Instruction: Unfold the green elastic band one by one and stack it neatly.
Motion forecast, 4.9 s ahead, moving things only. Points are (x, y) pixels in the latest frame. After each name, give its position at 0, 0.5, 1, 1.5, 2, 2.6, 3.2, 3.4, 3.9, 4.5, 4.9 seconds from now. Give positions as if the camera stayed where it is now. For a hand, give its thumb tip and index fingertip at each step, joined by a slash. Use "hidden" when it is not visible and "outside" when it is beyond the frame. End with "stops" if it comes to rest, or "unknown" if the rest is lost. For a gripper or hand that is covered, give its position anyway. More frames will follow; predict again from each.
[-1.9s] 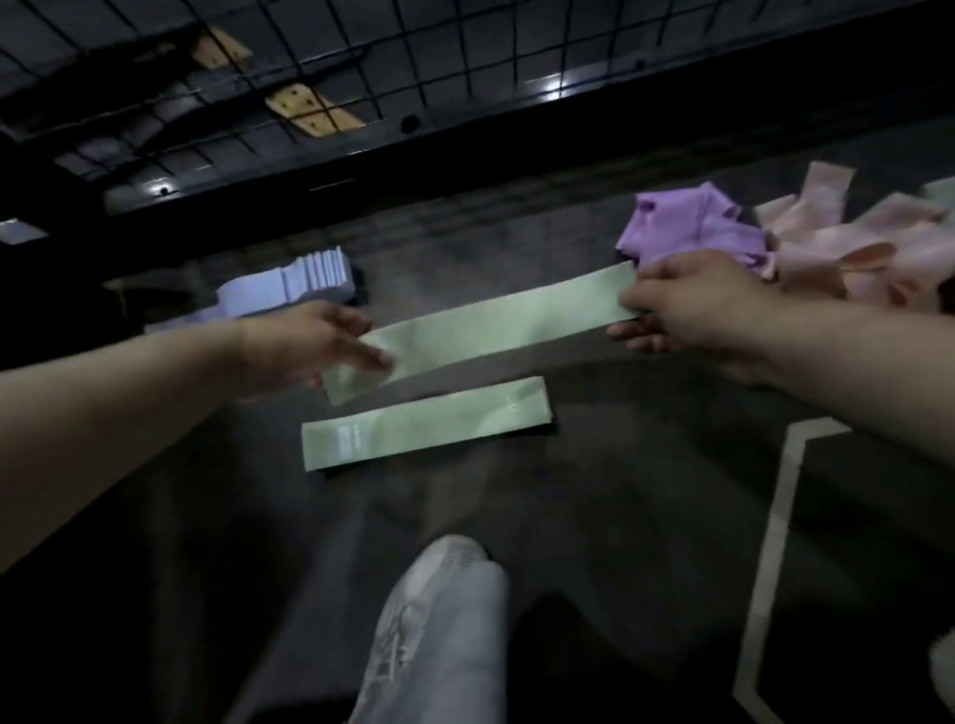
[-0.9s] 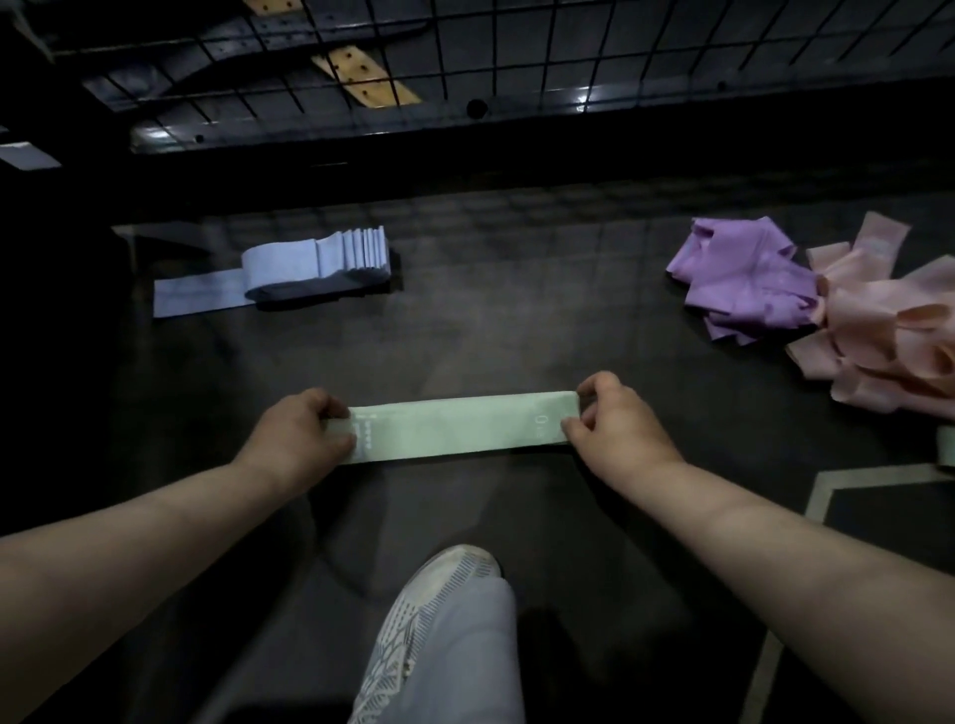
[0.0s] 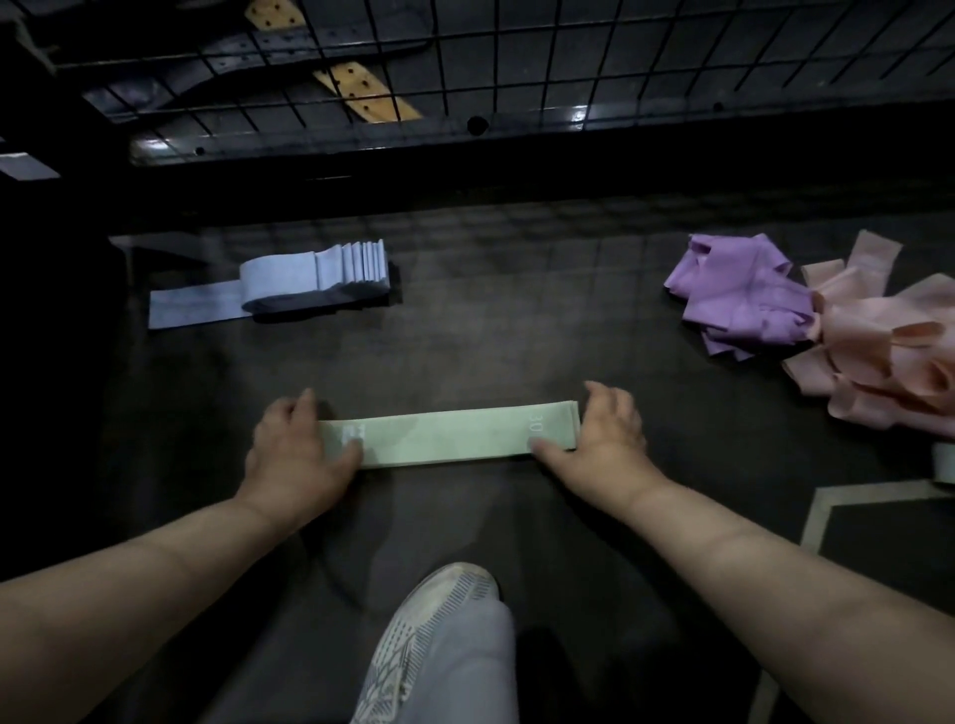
green elastic band: (449, 433) (451, 434) (449, 434) (429, 438) stops
green elastic band: (945, 463) (945, 463) (945, 463) (945, 463) (945, 463) (945, 463) (945, 463) (945, 463) outside outside outside
left hand: (356, 442)/(314, 401) (324, 441)/(325, 436) (324, 440)/(321, 435) (369, 493)/(363, 398) (361, 490)/(365, 430) (393, 487)/(393, 417) (470, 441)/(451, 391) (580, 420)/(565, 378) (828, 439)/(859, 396) (887, 459)/(913, 412) (935, 470)/(938, 432)
right hand: (537, 435)/(587, 381) (576, 414)/(572, 412) (570, 420)/(586, 406) (541, 466)/(548, 378) (537, 451)/(526, 394) (516, 465)/(509, 382) (544, 434)/(551, 365) (656, 420)/(664, 372) (927, 420)/(900, 378) outside outside

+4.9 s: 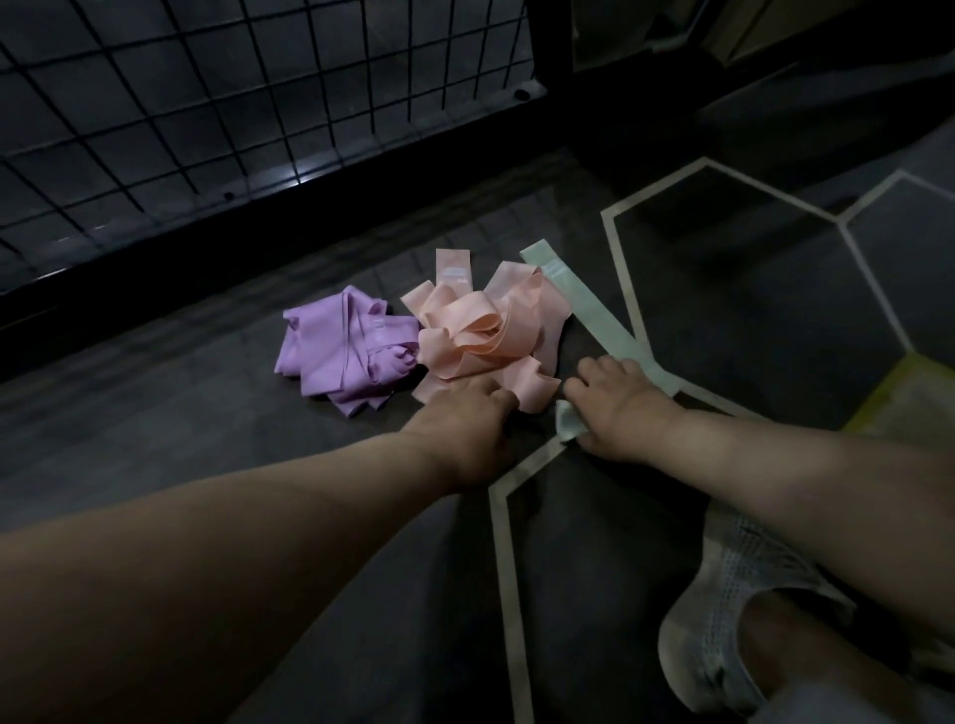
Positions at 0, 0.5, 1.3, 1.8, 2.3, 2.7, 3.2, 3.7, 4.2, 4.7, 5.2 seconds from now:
green elastic band: (569, 419) (520, 395) (425, 353) (389, 360) (83, 504) outside outside outside outside outside outside
left hand: (518, 440)/(519, 402) (512, 395)/(518, 376) (404, 363)/(428, 341) (365, 423)/(385, 417) (55, 582)/(28, 599) outside outside outside outside outside outside
right hand: (573, 427)/(567, 387) (517, 397)/(503, 371) (516, 331)/(491, 297) (475, 273)/(473, 291) (280, 351)/(281, 372) (158, 450)/(152, 452) (146, 487)/(129, 497) (125, 533)/(111, 503) outside outside (162, 571)/(138, 557)

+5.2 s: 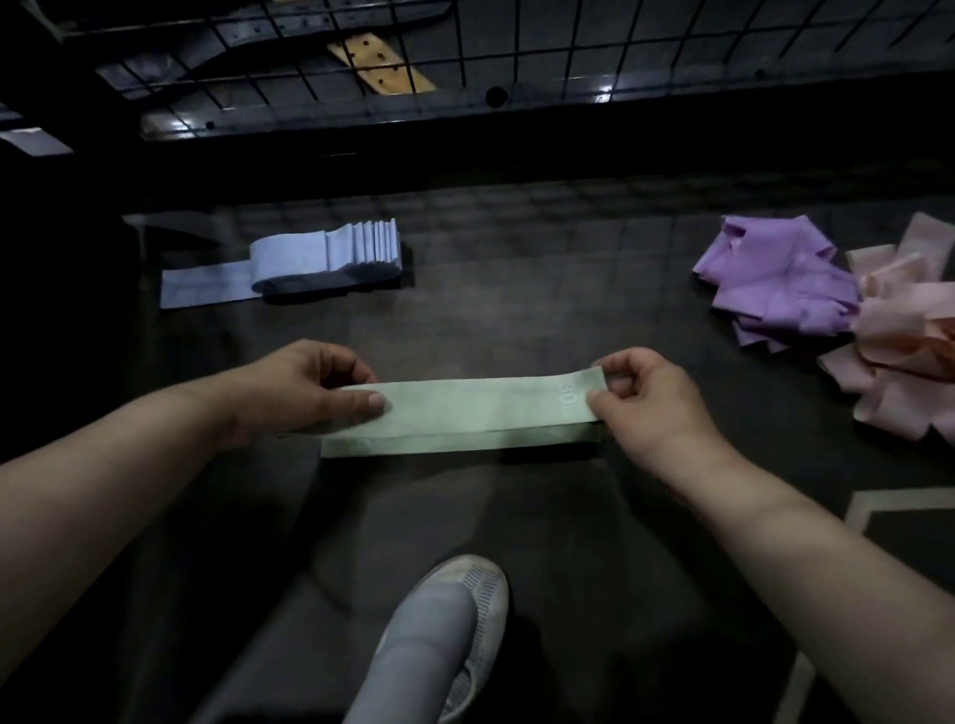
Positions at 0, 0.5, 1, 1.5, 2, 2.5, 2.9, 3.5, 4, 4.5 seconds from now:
green elastic band: (466, 405) (470, 426) (474, 426) (471, 420) (466, 420) (466, 419) (462, 421) (474, 420) stops
left hand: (398, 400)/(379, 403) (400, 423)/(392, 409) (380, 493)/(396, 400) (359, 401)/(329, 370) (332, 419)/(330, 414) (331, 412)/(317, 400) (326, 417)/(338, 418) (382, 472)/(370, 375) (368, 474)/(372, 413) (365, 477)/(370, 411)
right hand: (593, 393)/(593, 374) (573, 413)/(572, 383) (565, 435)/(555, 375) (585, 411)/(621, 387) (587, 412)/(613, 412) (593, 410)/(608, 411) (596, 416)/(600, 414) (554, 459)/(555, 368) (562, 438)/(548, 387) (559, 439)/(548, 384)

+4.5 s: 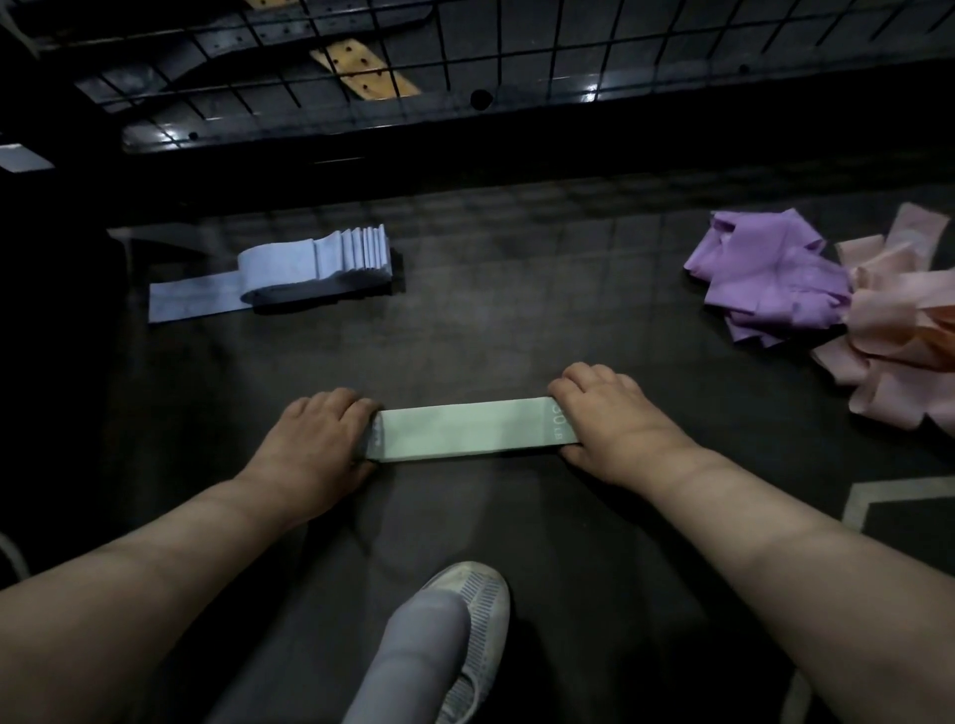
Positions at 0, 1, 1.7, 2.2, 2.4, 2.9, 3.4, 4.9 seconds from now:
left hand: (362, 487)/(364, 420) (389, 483)/(396, 418) (502, 405)/(481, 365) (822, 383)/(787, 357) outside/(906, 329) outside outside (852, 352)/(860, 353)
right hand: (556, 442)/(543, 386) (537, 440)/(529, 386) (649, 396)/(656, 361) outside outside outside outside outside

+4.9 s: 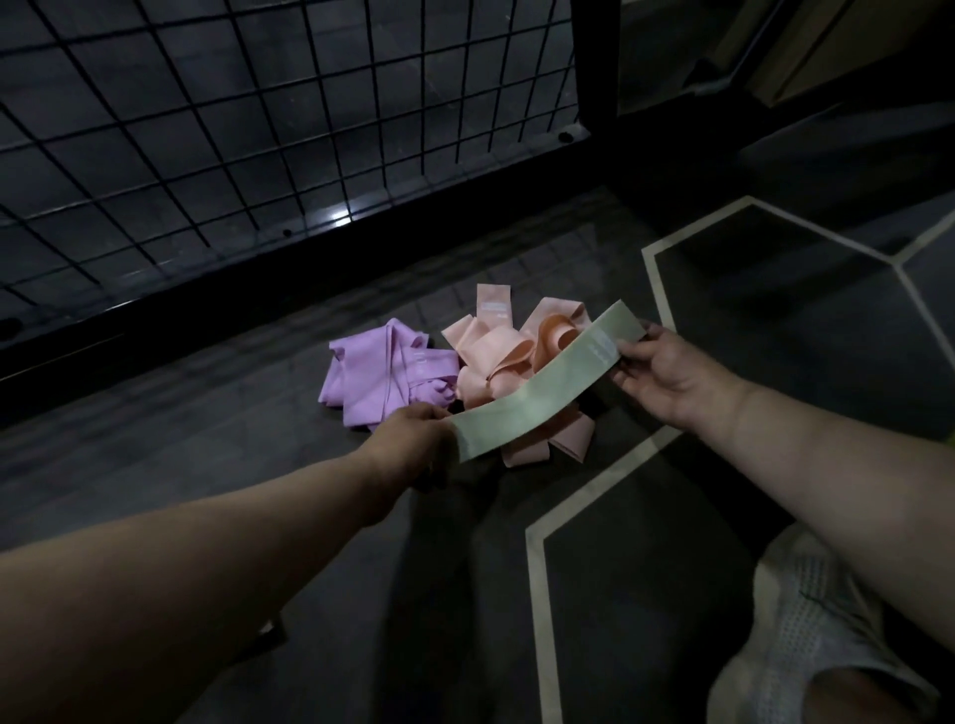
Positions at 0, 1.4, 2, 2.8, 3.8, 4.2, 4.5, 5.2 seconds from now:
green elastic band: (545, 391) outside outside outside outside (58, 720) (83, 712) (90, 711)
left hand: (448, 431)/(460, 425) outside outside outside outside outside outside outside
right hand: (615, 344)/(616, 319) (188, 541)/(190, 559) outside (35, 393)/(21, 373) (205, 629)/(228, 612) (229, 719)/(225, 590) (227, 672)/(216, 611) (237, 692)/(194, 625)

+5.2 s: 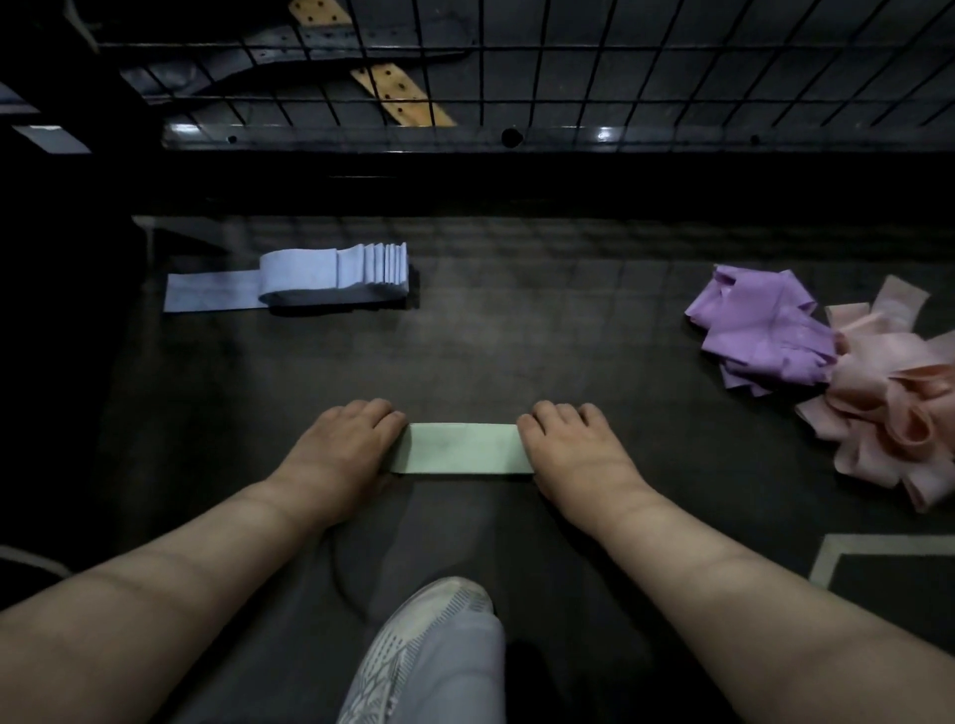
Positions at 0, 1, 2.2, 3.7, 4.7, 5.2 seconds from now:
stack of green elastic bands: (463, 451) (463, 451) (455, 446) (543, 443) (531, 492) (521, 461)
left hand: (382, 492)/(389, 435) (434, 477)/(418, 421) (380, 423)/(354, 419) (534, 455)/(532, 400) (462, 542)/(481, 498) (456, 492)/(475, 459)
right hand: (557, 499)/(537, 434) (499, 461)/(520, 400) (482, 482)/(482, 467) (539, 443)/(601, 436) (548, 523)/(568, 433) (545, 506)/(551, 433)

